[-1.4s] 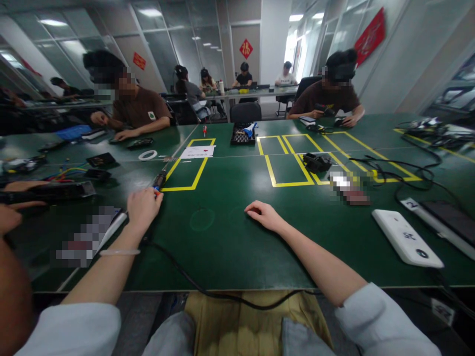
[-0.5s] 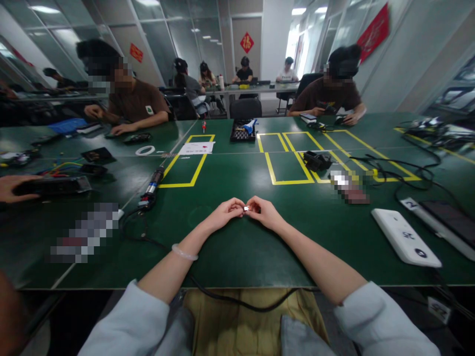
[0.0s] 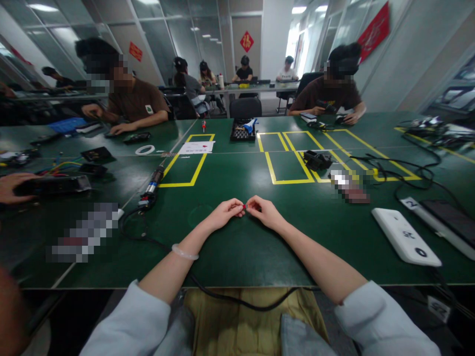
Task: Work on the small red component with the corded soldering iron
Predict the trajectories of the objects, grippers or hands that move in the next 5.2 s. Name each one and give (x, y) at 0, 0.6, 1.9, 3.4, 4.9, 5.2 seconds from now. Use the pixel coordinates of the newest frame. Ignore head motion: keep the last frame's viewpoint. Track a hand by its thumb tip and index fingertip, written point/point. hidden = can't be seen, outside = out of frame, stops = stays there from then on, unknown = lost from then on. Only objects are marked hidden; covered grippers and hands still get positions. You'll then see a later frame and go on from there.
black and blue corded soldering iron: (153, 184) (153, 184) hidden (244, 191) (159, 181) (161, 178)

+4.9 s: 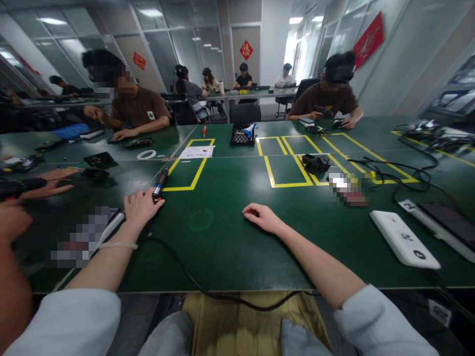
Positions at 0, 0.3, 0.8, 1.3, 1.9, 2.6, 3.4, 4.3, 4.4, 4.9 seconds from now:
black and blue corded soldering iron: (160, 185) (161, 182) (157, 189) (157, 189) (157, 189) (157, 189) (157, 189) (156, 188) (156, 188) (169, 189)
left hand: (163, 199)/(152, 194) (168, 195)/(162, 197) (245, 206)/(250, 200) (246, 214)/(248, 207) (244, 210)/(244, 211) (246, 215)/(246, 210) (242, 209)/(245, 209) (163, 203)/(155, 192) (163, 202)/(154, 194) (178, 203)/(170, 197)

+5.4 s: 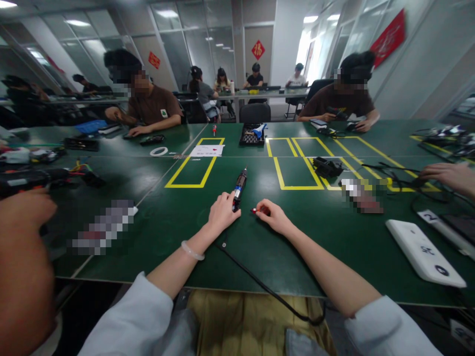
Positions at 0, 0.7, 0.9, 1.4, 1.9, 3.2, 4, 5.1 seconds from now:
black and blue corded soldering iron: (238, 191) (258, 195) (258, 195) (251, 193) (192, 188) (171, 186) stops
left hand: (239, 210)/(237, 194) (258, 217)/(254, 198) (258, 215)/(254, 198) (248, 213)/(245, 196) (191, 203)/(185, 191) (255, 208)/(259, 205) (255, 214)/(254, 212) (171, 202)/(164, 192)

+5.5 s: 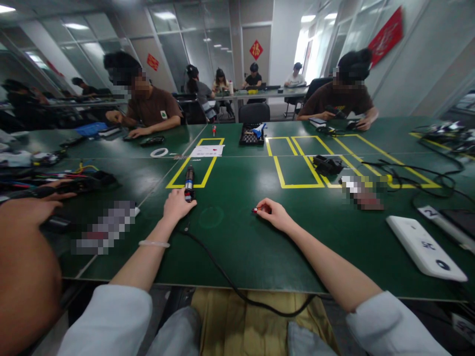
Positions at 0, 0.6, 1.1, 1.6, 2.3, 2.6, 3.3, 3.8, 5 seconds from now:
black and blue corded soldering iron: (189, 185) (251, 193) (256, 195) (256, 193) (190, 185) (175, 183) stops
left hand: (195, 200)/(187, 191) (251, 215)/(250, 196) (254, 218)/(253, 198) (256, 211)/(251, 195) (191, 199)/(182, 190) (177, 196)/(167, 189) (219, 189)/(218, 190) (257, 212)/(255, 205) (256, 211)/(256, 208)

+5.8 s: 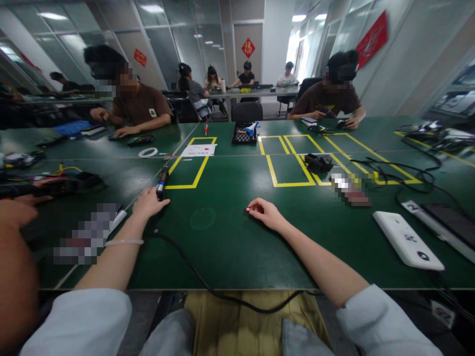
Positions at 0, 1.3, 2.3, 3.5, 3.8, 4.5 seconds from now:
black and blue corded soldering iron: (161, 185) (246, 196) (236, 191) (165, 179) (160, 187) (160, 187)
left hand: (169, 199)/(157, 189) (245, 219)/(244, 199) (233, 211)/(229, 193) (177, 190)/(174, 191) (241, 202)/(244, 197) (246, 213)/(245, 210)

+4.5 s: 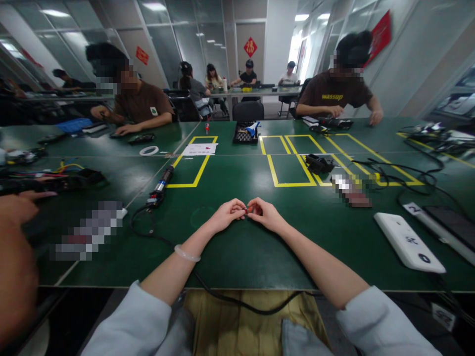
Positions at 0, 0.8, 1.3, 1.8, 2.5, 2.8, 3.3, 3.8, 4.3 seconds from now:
black and blue corded soldering iron: (161, 186) (161, 186) (161, 186) (167, 184) (246, 192) (252, 193) (252, 191) (203, 185) (160, 181)
left hand: (247, 212)/(245, 210) (246, 210)/(248, 212) (191, 193)/(185, 182) (172, 201)/(164, 194) (244, 214)/(242, 197) (249, 216)/(248, 198) (252, 209)/(247, 193) (201, 202)/(195, 190) (164, 195)/(152, 192)
right hand: (248, 215)/(248, 210) (250, 213)/(249, 210) (250, 214)/(250, 210) (250, 214)/(250, 210) stops

